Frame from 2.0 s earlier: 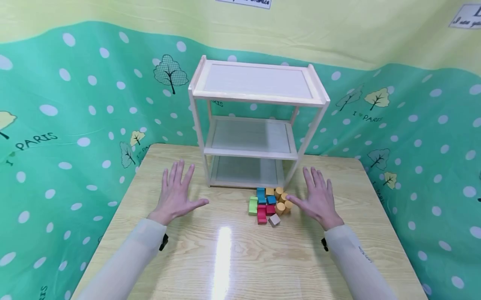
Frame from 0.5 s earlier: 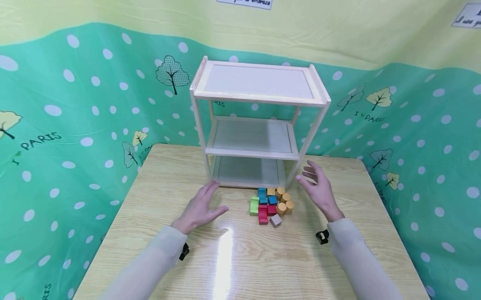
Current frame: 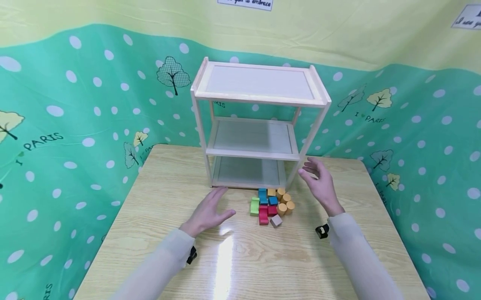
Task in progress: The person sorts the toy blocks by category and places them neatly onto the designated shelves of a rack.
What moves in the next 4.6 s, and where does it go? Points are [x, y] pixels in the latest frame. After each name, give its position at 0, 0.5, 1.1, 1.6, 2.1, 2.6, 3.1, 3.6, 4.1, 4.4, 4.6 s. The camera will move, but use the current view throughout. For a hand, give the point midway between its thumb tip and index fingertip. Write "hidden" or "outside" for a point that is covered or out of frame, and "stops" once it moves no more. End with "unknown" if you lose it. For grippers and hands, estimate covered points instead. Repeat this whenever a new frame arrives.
left hand: [227, 201] [236, 207] [244, 211] unknown
right hand: [303, 164] [301, 158] [298, 154] stops

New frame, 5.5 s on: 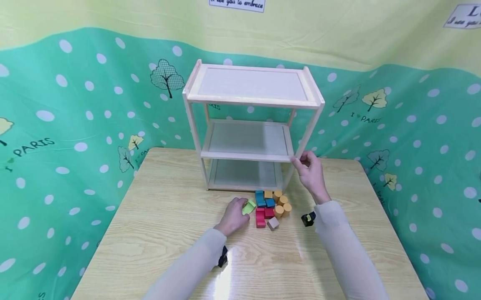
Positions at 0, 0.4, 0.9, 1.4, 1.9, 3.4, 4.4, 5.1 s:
light green arch block: [249, 208] [249, 208] [248, 208] [248, 208] [248, 208] [248, 207] [247, 204] [248, 198]
left hand: [245, 210] [245, 210] [245, 211] [245, 210] [245, 210] [246, 209] [244, 206] [247, 200]

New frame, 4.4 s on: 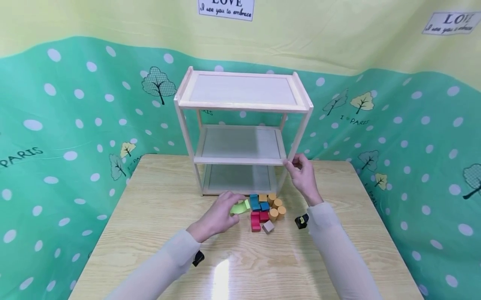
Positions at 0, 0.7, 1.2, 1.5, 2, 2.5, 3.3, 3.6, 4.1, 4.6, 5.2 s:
light green arch block: [240, 208] [242, 201] [242, 197] [243, 195] [247, 185] [253, 173] [260, 160] [260, 155] [263, 148] [267, 139] [273, 126]
left hand: [238, 209] [240, 203] [240, 199] [241, 196] [244, 187] [250, 174] [257, 161] [259, 156] [261, 147] [265, 138] [271, 123]

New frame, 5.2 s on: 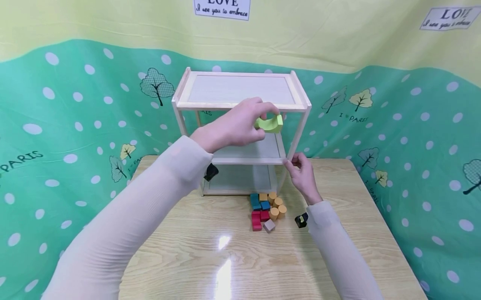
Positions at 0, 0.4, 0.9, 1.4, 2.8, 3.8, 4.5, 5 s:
light green arch block: [270, 125] [277, 116] [277, 107] [279, 103] [284, 97] stops
left hand: [269, 122] [275, 114] [276, 104] [277, 100] [281, 92] [274, 89] [263, 105] [259, 121]

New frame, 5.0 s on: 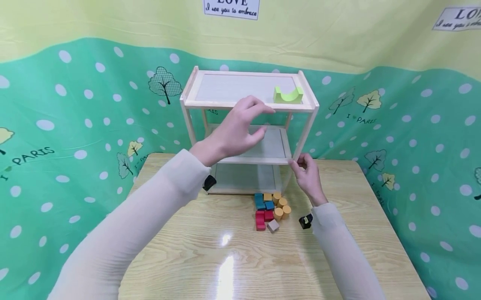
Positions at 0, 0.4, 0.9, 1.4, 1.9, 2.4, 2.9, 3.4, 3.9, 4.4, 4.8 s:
left hand: [267, 121] [264, 138] [264, 157] [264, 175] [263, 186] [263, 196] [263, 203] [260, 210] [259, 215] [259, 219] [258, 220]

